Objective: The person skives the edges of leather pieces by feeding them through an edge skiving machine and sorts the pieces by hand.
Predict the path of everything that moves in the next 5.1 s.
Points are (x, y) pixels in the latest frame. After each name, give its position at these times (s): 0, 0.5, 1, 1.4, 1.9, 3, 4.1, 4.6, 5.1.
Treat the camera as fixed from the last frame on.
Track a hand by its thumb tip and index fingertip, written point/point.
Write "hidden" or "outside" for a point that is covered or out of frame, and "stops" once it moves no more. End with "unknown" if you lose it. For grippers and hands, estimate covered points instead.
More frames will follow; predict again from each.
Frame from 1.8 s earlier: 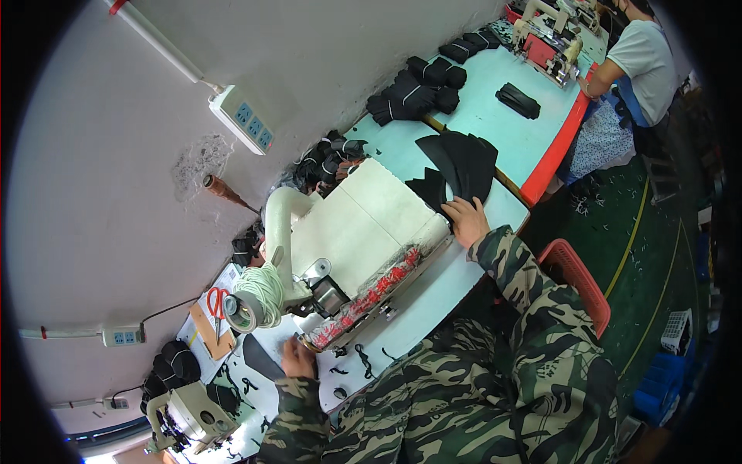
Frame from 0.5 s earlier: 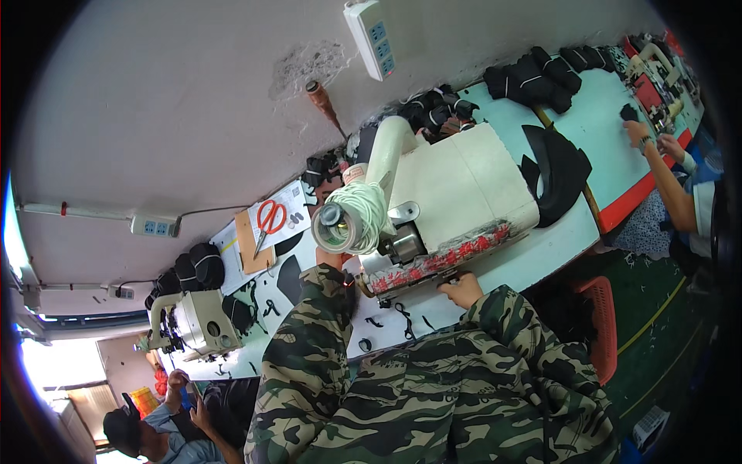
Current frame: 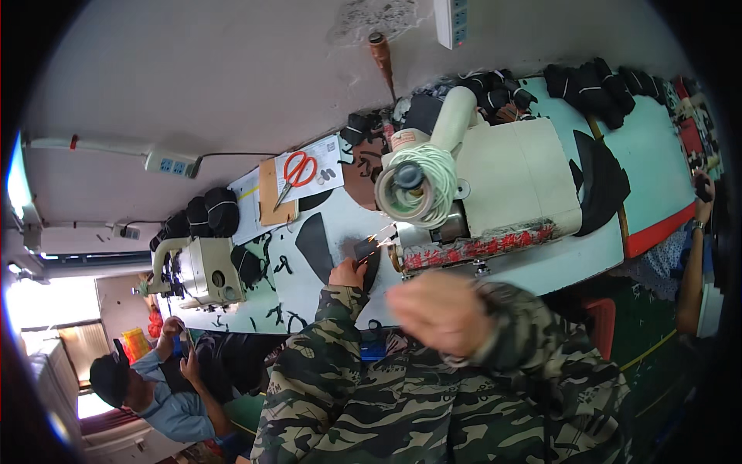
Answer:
curved black leather piece: (362, 258) (368, 261) (405, 253) (407, 250) (447, 216) (528, 242) (605, 244) (605, 202) (594, 199)
left hand: (365, 265)/(355, 265) (371, 243)/(374, 243) (409, 241)/(409, 241) (413, 224)/(412, 214) (412, 215)/(412, 209) (503, 251)/(498, 272) (374, 284)/(361, 269) (362, 268)/(345, 257) (349, 266)/(333, 255)
right hand: (404, 313)/(400, 297) (423, 187)/(418, 154) (440, 270)/(435, 255) (439, 274)/(432, 264) (461, 278)/(463, 262) (521, 264)/(514, 252) (611, 239)/(597, 236) (577, 223)/(579, 206) (597, 218)/(609, 198)

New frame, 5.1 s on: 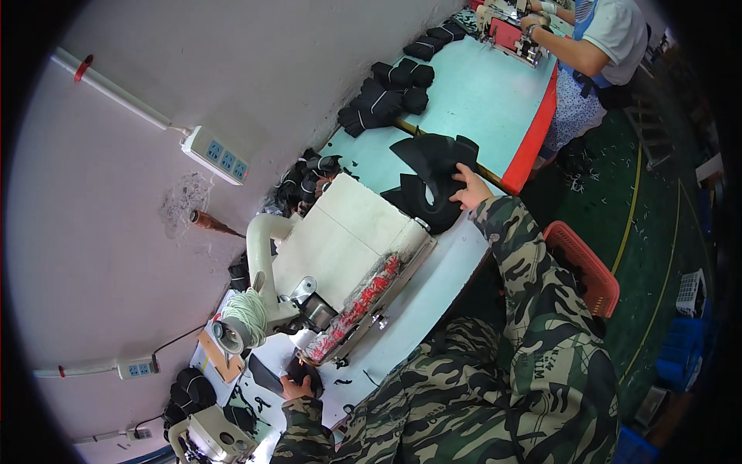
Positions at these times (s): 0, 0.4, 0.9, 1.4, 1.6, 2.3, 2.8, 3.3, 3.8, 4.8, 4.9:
curved black leather piece: (301, 371) (296, 378) (310, 347) (321, 328) (319, 317) (335, 328) (435, 276) (466, 237) (437, 177) hidden hidden
curved black leather piece: hidden hidden hidden hidden hidden (303, 367) (299, 377) (306, 351) (324, 314) (451, 74) (464, 117)
curved black leather piece: hidden hidden hidden hidden hidden hidden (258, 369) hidden hidden (300, 364) (300, 366)
left hand: (307, 377)/(291, 376) (280, 373)/(281, 375) (309, 335)/(306, 329) (305, 316)/(300, 304) (301, 313)/(296, 298) (317, 369)/(307, 372) (298, 373)/(295, 376) (309, 342)/(309, 338) (297, 312)/(294, 301) (313, 369)/(297, 367) (312, 369)/(295, 369)
right hand: (462, 195)/(461, 168) (440, 216)/(432, 204) (365, 322)/(357, 317) (363, 320)/(357, 315) (357, 304)/(359, 297) (343, 286)/(347, 273) (449, 223)/(413, 179) (469, 195)/(453, 182) (391, 243)/(387, 236) (445, 94)/(442, 90) (440, 140)/(438, 135)

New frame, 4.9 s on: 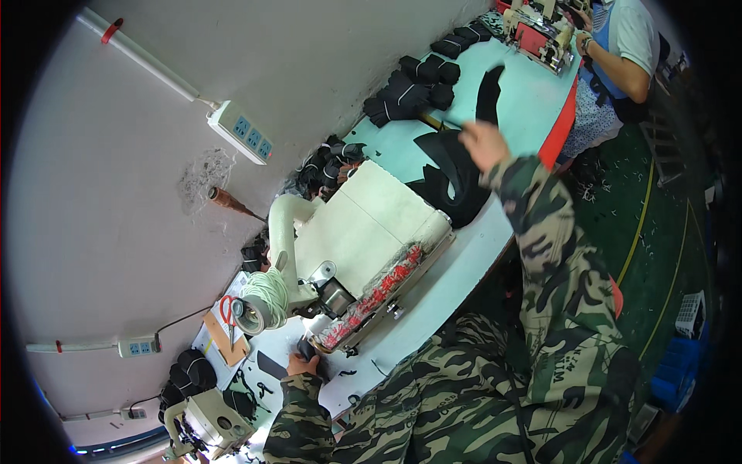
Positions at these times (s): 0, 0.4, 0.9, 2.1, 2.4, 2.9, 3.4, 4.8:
curved black leather piece: (487, 116) (477, 172) (470, 173) (470, 173) (470, 173) (470, 173) (470, 173) hidden
curved black leather piece: (305, 354) (305, 354) (329, 354) (336, 304) (348, 281) (401, 267) (400, 272) (468, 175)
left hand: (316, 358)/(299, 357) (316, 357)/(301, 358) (320, 350)/(321, 354) (311, 294)/(309, 295) (320, 315)/(321, 317) (348, 307)/(360, 298) (375, 297)/(384, 312) (383, 322)/(385, 315)
right hand: (463, 136)/(460, 131) (465, 223)/(459, 208) (373, 347)/(349, 325) (366, 337)/(358, 331) (370, 334)/(358, 318) (404, 266)/(391, 259) (397, 296)/(387, 290) (485, 180)/(490, 178)

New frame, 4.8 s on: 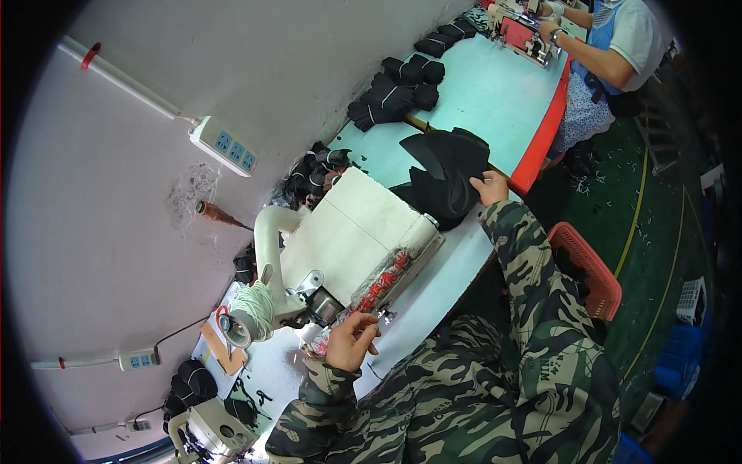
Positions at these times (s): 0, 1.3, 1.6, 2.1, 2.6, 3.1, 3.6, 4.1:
stack of black leather pieces: (448, 176) (469, 190) (458, 270) (385, 372) (353, 420) (337, 418) (327, 410) (349, 422)
left hand: (373, 329)/(376, 322) (418, 323)/(416, 313) (429, 272)/(440, 271) (387, 337)/(404, 320) (361, 374)/(355, 346) (281, 379)/(279, 378) (295, 342)/(289, 334) (280, 331)/(273, 325)
right hand: (473, 180)/(479, 177) (461, 231)/(456, 211) (450, 314)/(451, 281) (421, 342)/(424, 342) (406, 374)/(400, 367) (399, 402)/(396, 373) (391, 399)/(393, 379) (398, 403)/(392, 371)

